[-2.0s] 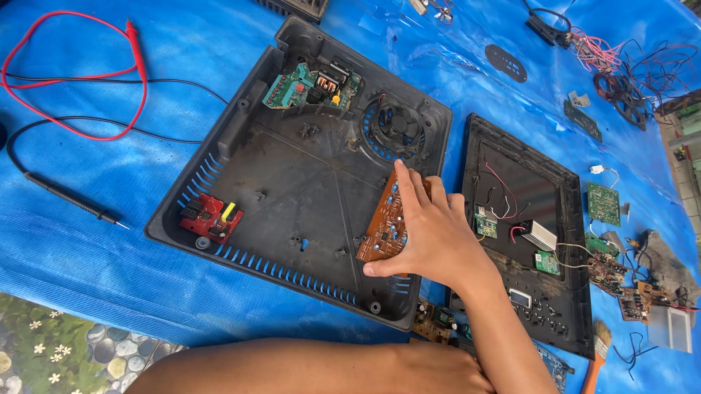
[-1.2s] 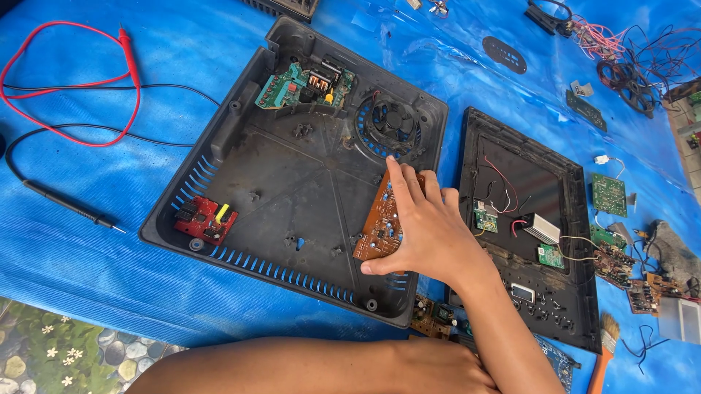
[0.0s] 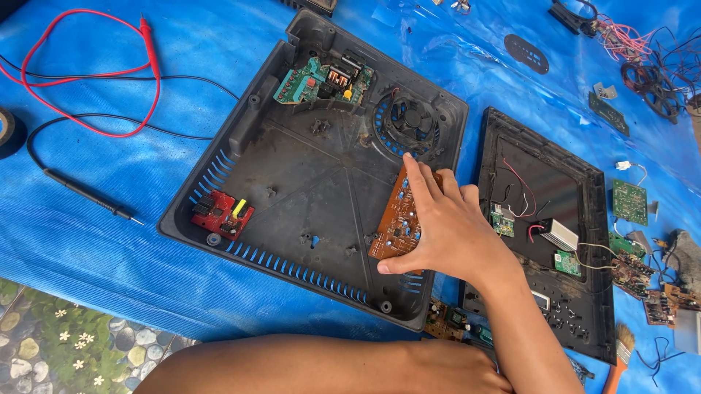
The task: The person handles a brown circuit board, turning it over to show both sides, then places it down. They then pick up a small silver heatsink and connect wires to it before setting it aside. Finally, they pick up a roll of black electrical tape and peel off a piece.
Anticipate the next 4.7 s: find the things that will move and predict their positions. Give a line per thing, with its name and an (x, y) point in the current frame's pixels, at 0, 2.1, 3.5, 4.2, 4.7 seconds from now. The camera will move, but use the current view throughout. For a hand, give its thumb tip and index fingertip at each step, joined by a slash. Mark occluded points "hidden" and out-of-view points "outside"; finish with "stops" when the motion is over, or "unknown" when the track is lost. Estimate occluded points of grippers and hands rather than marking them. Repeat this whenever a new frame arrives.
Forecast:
brown circuit board with blue capacitors: (402, 216) (500, 175) (405, 196) stops
right hand: (379, 273)/(407, 154) (455, 235)/(552, 101) (379, 258)/(418, 141) (379, 261)/(417, 148) (390, 256)/(425, 148)

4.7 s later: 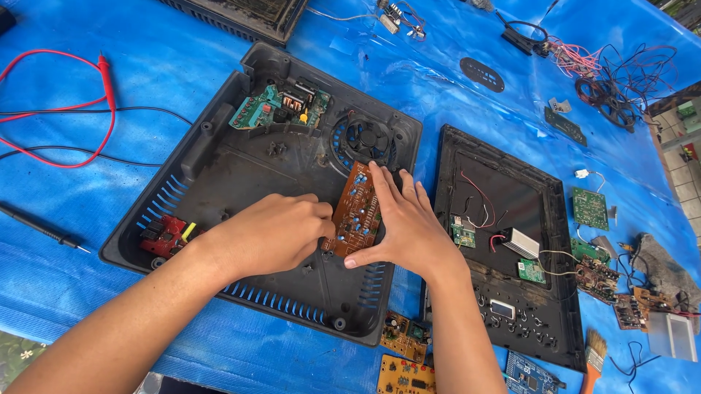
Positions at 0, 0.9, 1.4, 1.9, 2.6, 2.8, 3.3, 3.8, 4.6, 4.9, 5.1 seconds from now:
brown circuit board with blue capacitors: (355, 212) (356, 213) (355, 213) (355, 213) (356, 211) (356, 212) (359, 210) (365, 209) (377, 171) (390, 184) (415, 175)
left hand: (312, 239)/(321, 237) (312, 238)/(321, 238) (310, 238)/(313, 237) (313, 238)/(321, 239) (313, 238)/(324, 239) (314, 236)/(325, 239) (315, 233)/(327, 238) (314, 232)/(320, 235) (333, 197)/(316, 203) (338, 197)/(324, 201) (333, 187)/(334, 186)
right hand: (344, 274)/(374, 167) (340, 275)/(372, 167) (337, 274)/(372, 167) (333, 275)/(369, 167) (335, 272)/(361, 165) (335, 273)/(361, 165) (340, 273)/(369, 162) (344, 268)/(379, 156) (380, 203)/(470, 107) (443, 166)/(436, 158) (475, 161)/(472, 154)

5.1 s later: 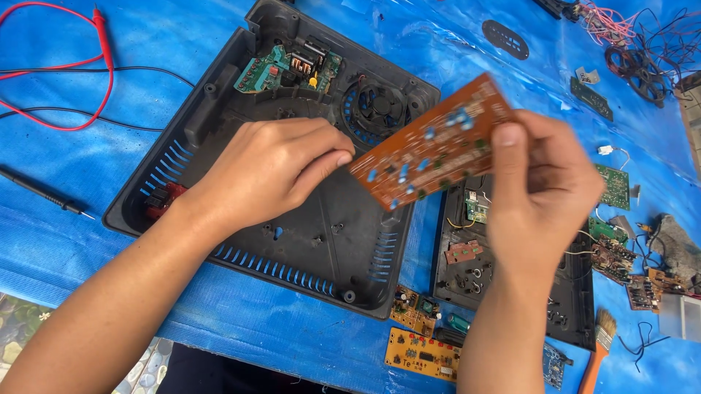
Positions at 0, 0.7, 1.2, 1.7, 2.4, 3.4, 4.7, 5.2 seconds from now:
brown circuit board with blue capacitors: (435, 144) (522, 141) (506, 145) (505, 149) (503, 150) (500, 153) (367, 190) (366, 205)
left hand: (345, 155)/(346, 155) (333, 133)/(334, 136) (333, 133)/(331, 136) (332, 132)/(332, 136) (332, 136)/(333, 138) (333, 136)/(330, 140) (311, 113)/(301, 123) (312, 115)/(303, 125)
right hand: (505, 128)/(501, 122) (624, 133)/(615, 132) (602, 132)/(598, 133) (600, 134)/(595, 133) (596, 132)/(590, 131) (596, 134)/(589, 132) (414, 169)/(404, 178) (412, 183)/(409, 188)

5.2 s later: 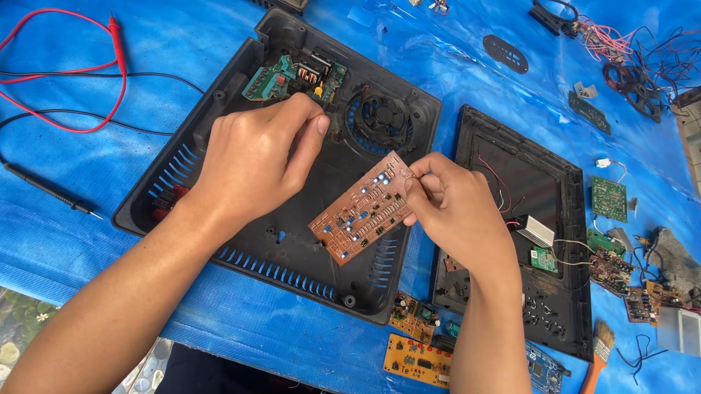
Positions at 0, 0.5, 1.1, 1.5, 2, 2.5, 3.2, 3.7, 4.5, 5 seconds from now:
left hand: (318, 120)/(309, 129) (319, 121)/(309, 132) (317, 122)/(307, 133) (315, 121)/(307, 129) (317, 122)/(307, 133) (319, 125)/(308, 133) (318, 123)/(309, 132) (317, 125)/(306, 133) (322, 131)/(315, 137) (324, 133)/(316, 139)

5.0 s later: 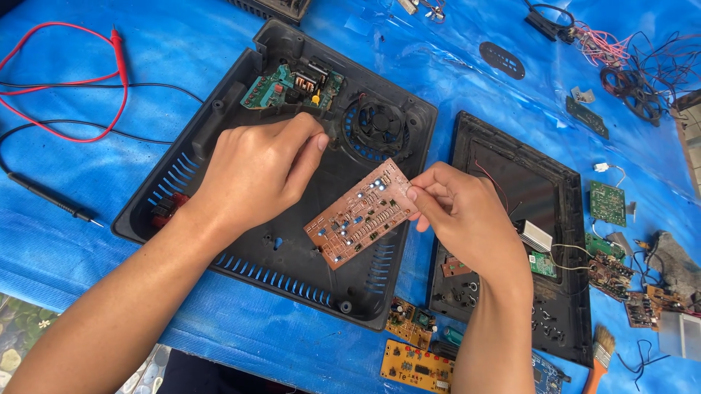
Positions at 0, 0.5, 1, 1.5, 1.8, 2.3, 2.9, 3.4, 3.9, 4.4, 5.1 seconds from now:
brown circuit board with blue capacitors: (365, 213) (367, 211) (394, 180) (420, 124) (438, 157) (447, 184) (452, 194) (456, 206) (465, 219) (432, 182) (445, 201)
left hand: (317, 138)/(310, 143) (333, 157)/(321, 154) (352, 214)/(350, 203) (360, 196)/(370, 195) (383, 214)/(381, 220) (394, 226)/(393, 230) (399, 237)/(395, 247) (392, 245)/(393, 254) (390, 251)/(398, 251) (392, 234)/(413, 216) (401, 247)/(407, 238)
right hand: (413, 192)/(410, 201) (413, 185)/(406, 191) (472, 143)/(456, 138) (558, 185)/(479, 145) (405, 232)/(396, 246) (406, 247)/(392, 260) (409, 252)/(386, 239) (406, 254)/(388, 253) (410, 262)/(398, 273) (397, 249)/(405, 272) (419, 247)/(413, 227)

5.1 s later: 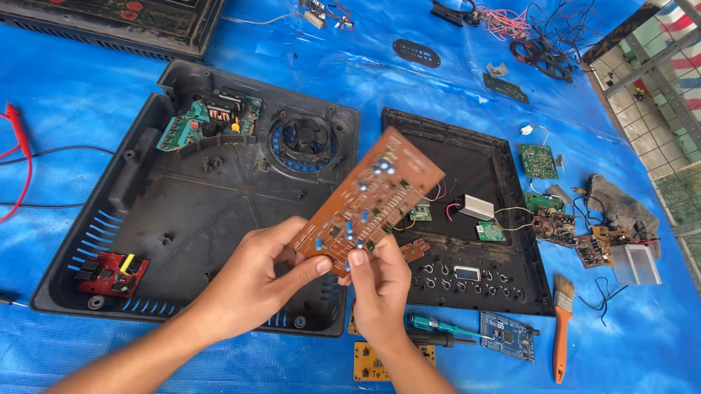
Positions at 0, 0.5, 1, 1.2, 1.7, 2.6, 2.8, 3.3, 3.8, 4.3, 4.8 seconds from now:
brown circuit board with blue capacitors: (368, 205) (385, 215) (391, 225) (395, 230) (394, 227) (394, 229) (387, 227) (385, 223) (400, 259) (408, 256) (409, 244)
left hand: (332, 260)/(338, 249) (328, 253)/(307, 268) (327, 257)/(314, 265) (327, 260)/(321, 259) (318, 248)/(320, 260) (324, 255)/(306, 267) (323, 255)/(303, 269) (310, 246)/(312, 251) (311, 267)/(329, 259) (325, 303)/(334, 293) (354, 320)/(336, 291)
right hand: (356, 254)/(350, 236) (351, 253)/(350, 239) (352, 253)/(347, 262) (352, 256)/(354, 275) (354, 259)/(350, 262) (352, 259)/(351, 255) (352, 256)/(343, 268) (343, 251)/(338, 222) (407, 292)/(373, 223) (439, 295)/(382, 222) (443, 273)/(383, 212)

